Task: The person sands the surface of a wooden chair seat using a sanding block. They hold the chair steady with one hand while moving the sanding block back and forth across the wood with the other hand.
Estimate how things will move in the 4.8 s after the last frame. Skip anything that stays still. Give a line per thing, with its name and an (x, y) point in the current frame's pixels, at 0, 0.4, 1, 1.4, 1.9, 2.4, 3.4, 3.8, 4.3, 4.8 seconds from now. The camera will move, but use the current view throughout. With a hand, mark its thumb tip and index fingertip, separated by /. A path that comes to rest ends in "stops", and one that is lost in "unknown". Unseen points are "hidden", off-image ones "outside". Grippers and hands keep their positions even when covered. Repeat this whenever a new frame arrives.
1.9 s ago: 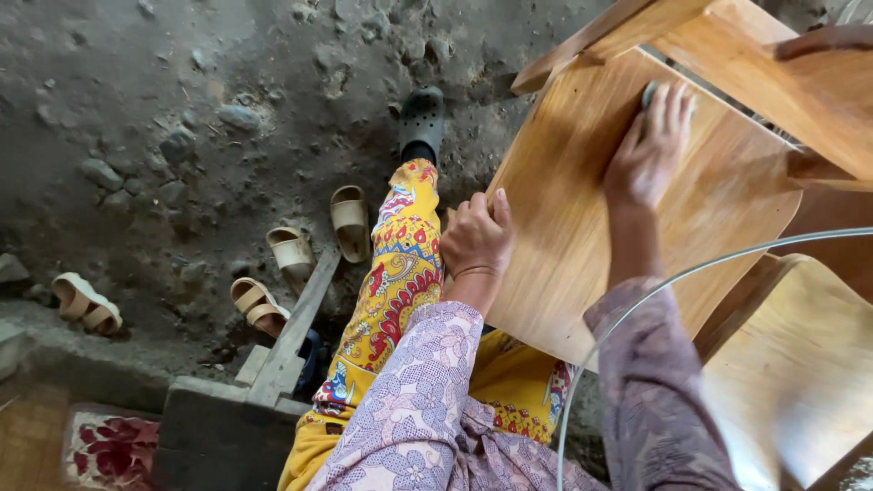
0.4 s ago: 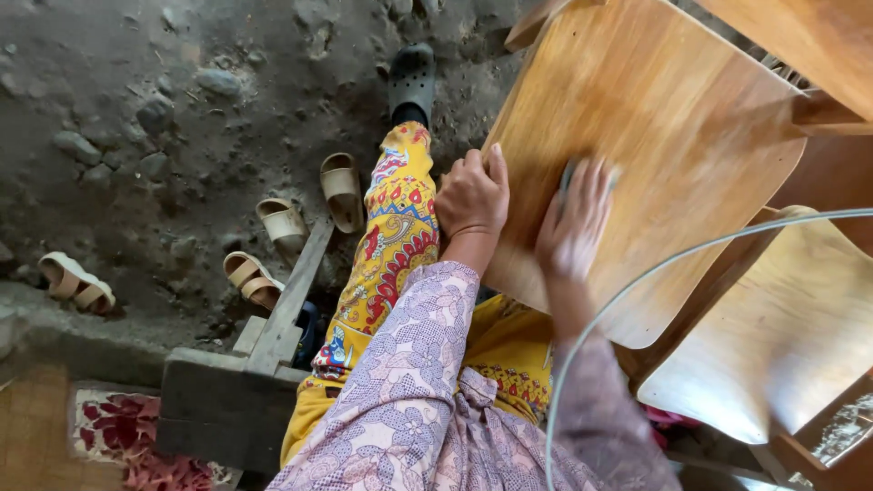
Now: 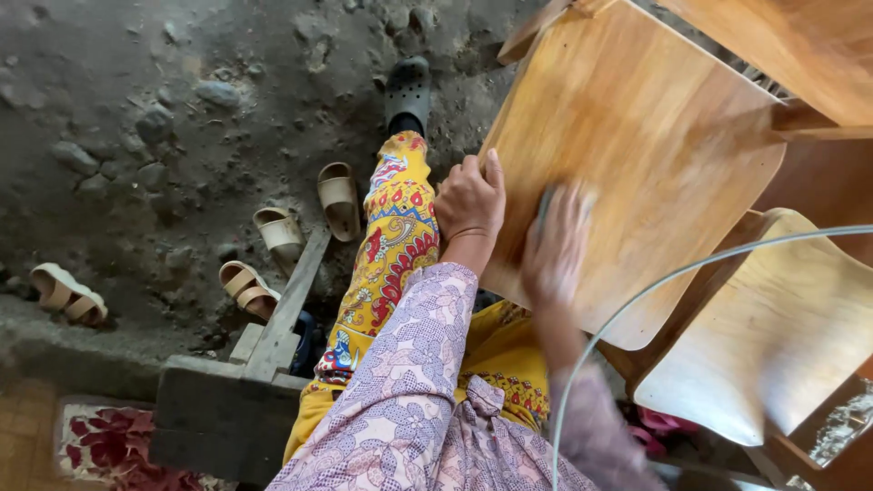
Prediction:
grey sanding pad: (559, 205) (570, 195) (555, 217) (542, 246) (545, 255) (557, 238) (550, 267) (561, 257) (607, 167) (593, 215)
orange-brown wooden chair: (628, 166) (630, 171) (628, 170) (623, 174) (627, 171) (627, 171) (627, 172) (631, 176) (634, 169) (626, 200)
left hand: (494, 153)/(479, 175) (492, 155)/(478, 176) (493, 155)/(477, 176) (491, 156)/(477, 176) (492, 156)/(477, 177) (492, 155)/(478, 176) (493, 156)/(478, 177) (492, 157)/(477, 177) (493, 156)/(478, 174) (500, 207)/(494, 177)
right hand: (538, 218)/(557, 192) (539, 217)/(562, 183) (562, 149)/(566, 154) (556, 177)/(562, 202) (549, 192)/(557, 229) (564, 176)/(573, 208) (553, 206)/(563, 242) (572, 192)/(575, 231) (642, 90)/(637, 137) (547, 268)/(552, 299)

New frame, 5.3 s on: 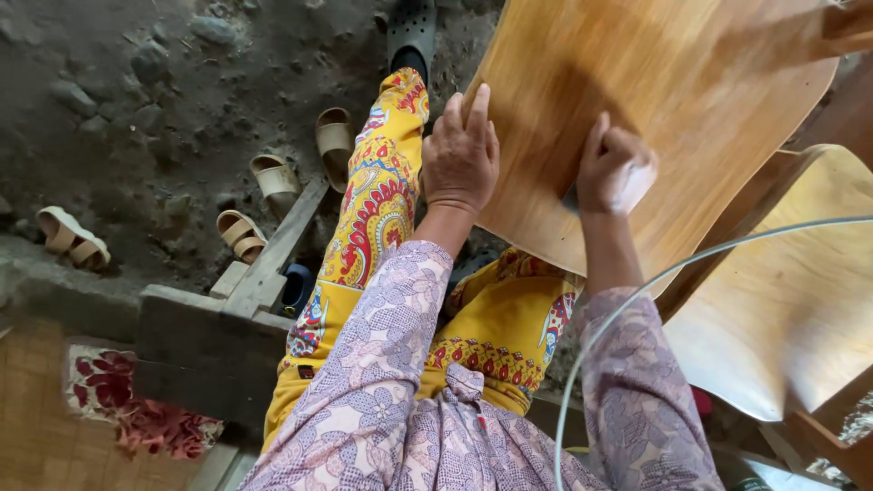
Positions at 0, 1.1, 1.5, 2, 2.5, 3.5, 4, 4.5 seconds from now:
grey sanding pad: (581, 195) (592, 182) (559, 217) (577, 179) (592, 154) (621, 122) (568, 214) (588, 166)
orange-brown wooden chair: (634, 102) (639, 95) (641, 90) (629, 76) (625, 63) (626, 72) (619, 74) (619, 75)
left hand: (488, 125)/(484, 85) (490, 117)/(486, 73) (490, 119)/(485, 74) (483, 167)/(493, 131) (486, 169)/(501, 137) (488, 177)/(499, 144) (484, 167)/(500, 141) (483, 167)/(498, 145)
right hand: (604, 117)/(604, 159) (614, 103)/(612, 145) (571, 149)/(575, 186) (595, 107)/(595, 144) (621, 73)/(620, 113) (665, 33)/(655, 88) (596, 143)/(591, 179) (619, 90)/(610, 129)

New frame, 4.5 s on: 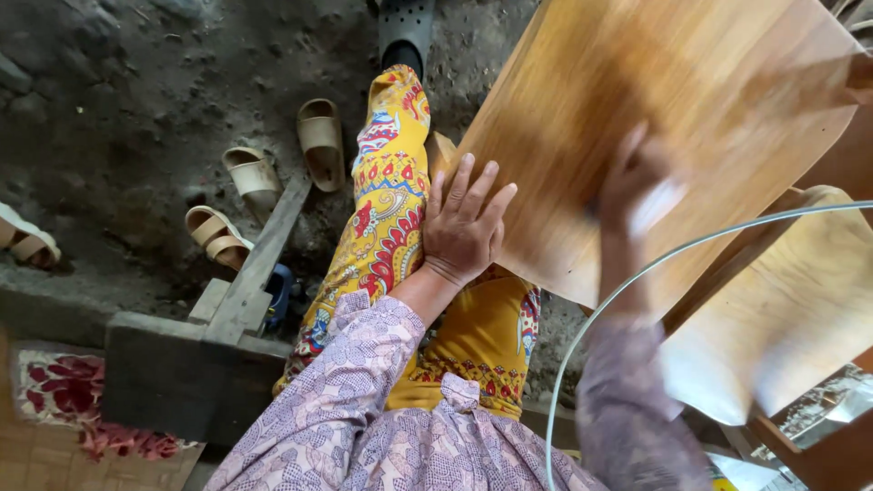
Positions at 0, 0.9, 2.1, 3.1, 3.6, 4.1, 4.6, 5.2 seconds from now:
grey sanding pad: (602, 206) (563, 240) (529, 221) (571, 221) (607, 171) (593, 236) (640, 158) (635, 201)
orange-brown wooden chair: (652, 130) (645, 138) (628, 103) (650, 104) (655, 125) (660, 128) (667, 138) (662, 138)
right hand: (641, 132)/(628, 170) (596, 163)/(588, 205) (555, 142)/(552, 183) (607, 148)/(600, 188) (659, 86)/(645, 136) (629, 159)/(622, 203) (700, 74)/(678, 126) (684, 121)/(671, 166)

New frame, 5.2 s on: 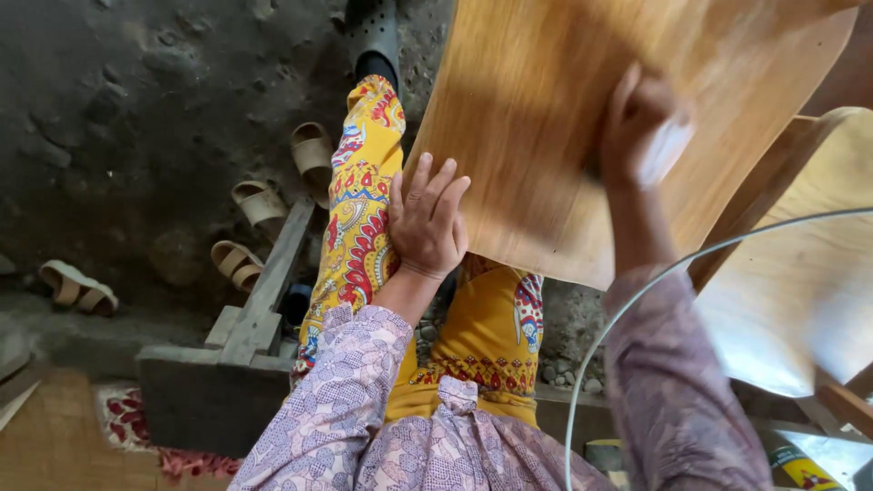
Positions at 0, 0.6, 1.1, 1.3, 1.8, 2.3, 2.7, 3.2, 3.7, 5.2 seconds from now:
grey sanding pad: (602, 166) (603, 245) (679, 211) (719, 145) (629, 287) (722, 140) (666, 238) (696, 181) (709, 163) (727, 162)
orange-brown wooden chair: (600, 95) (615, 115) (613, 104) (616, 104) (618, 102) (620, 108) (616, 110) (618, 109) (620, 107) (607, 109)
left hand: (449, 206)/(465, 179) (451, 183)/(456, 144) (444, 91)/(429, 80) (448, 89)/(432, 85) (447, 89)/(436, 94) (451, 92)/(432, 94) stops
right hand: (636, 72)/(633, 123) (637, 173)/(630, 215) (725, 124)/(713, 169) (785, 46)/(766, 99) (662, 214)/(659, 255) (796, 37)/(774, 95) (718, 161)/(702, 209) (762, 92)/(748, 144) (789, 77)/(759, 127) (695, 155)/(749, 134)

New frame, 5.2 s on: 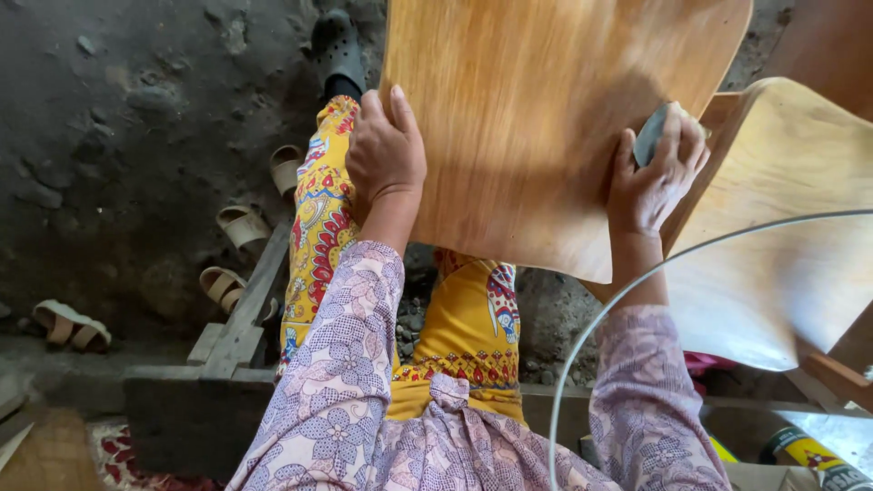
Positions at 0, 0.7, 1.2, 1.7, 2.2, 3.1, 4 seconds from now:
grey sanding pad: (657, 135) (653, 156) (686, 104) (683, 100) (704, 72) (477, 285) (442, 181)
orange-brown wooden chair: (543, 98) (550, 95) (550, 92) (554, 97) (547, 93) (550, 122) (551, 109)
left hand: (398, 90)/(382, 105) (398, 91)/(384, 102) (398, 92)/(382, 105) (402, 91)/(385, 106) (400, 95)/(381, 101) (482, 262)/(485, 248) (445, 198)/(457, 171)
right hand: (629, 132)/(671, 107) (630, 172)/(639, 149) (670, 123)/(672, 101) (679, 116)/(666, 106) (693, 89)/(684, 94) (492, 266)/(487, 263) (597, 160)/(634, 138)

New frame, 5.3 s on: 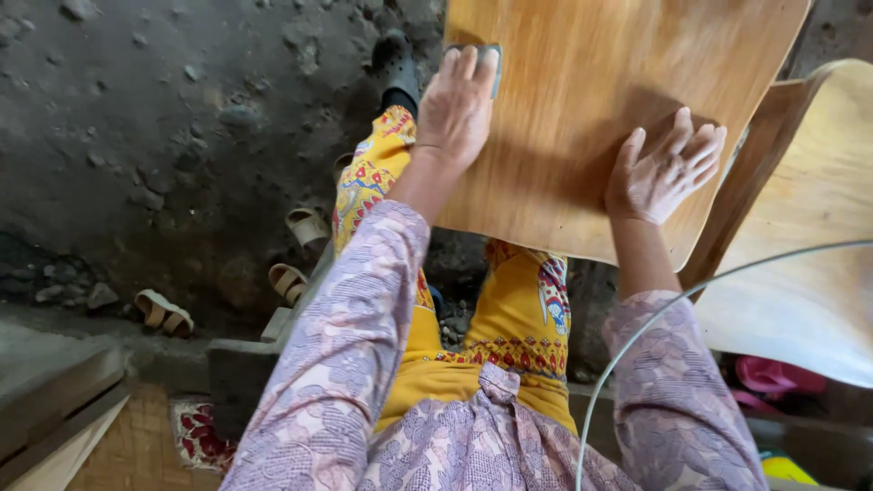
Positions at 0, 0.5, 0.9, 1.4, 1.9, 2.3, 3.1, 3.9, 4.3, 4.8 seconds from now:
grey sanding pad: (475, 68) (464, 203) outside (458, 187) outside (456, 137) (501, 46) (422, 267) (317, 365) (343, 350)
orange-brown wooden chair: (600, 93) (598, 84) (612, 80) (605, 82) (608, 74) (614, 81) (613, 84) (600, 113) (604, 119) (602, 123)
left hand: (482, 91)/(487, 59) (475, 210)/(475, 192) (508, 8)/outside (457, 193)/(473, 173) outside (452, 153)/(469, 128) (491, 72)/(507, 39) (412, 288)/(421, 266) (313, 380)/(301, 352) (344, 354)/(344, 330)
right hand: (640, 131)/(684, 110) (663, 116)/(711, 82) (665, 119)/(710, 84) (666, 118)/(711, 84) (667, 120)/(710, 84) (670, 116)/(713, 81) (668, 119)/(712, 86) (661, 182)/(709, 163) (680, 188)/(711, 168) (685, 189)/(710, 167)

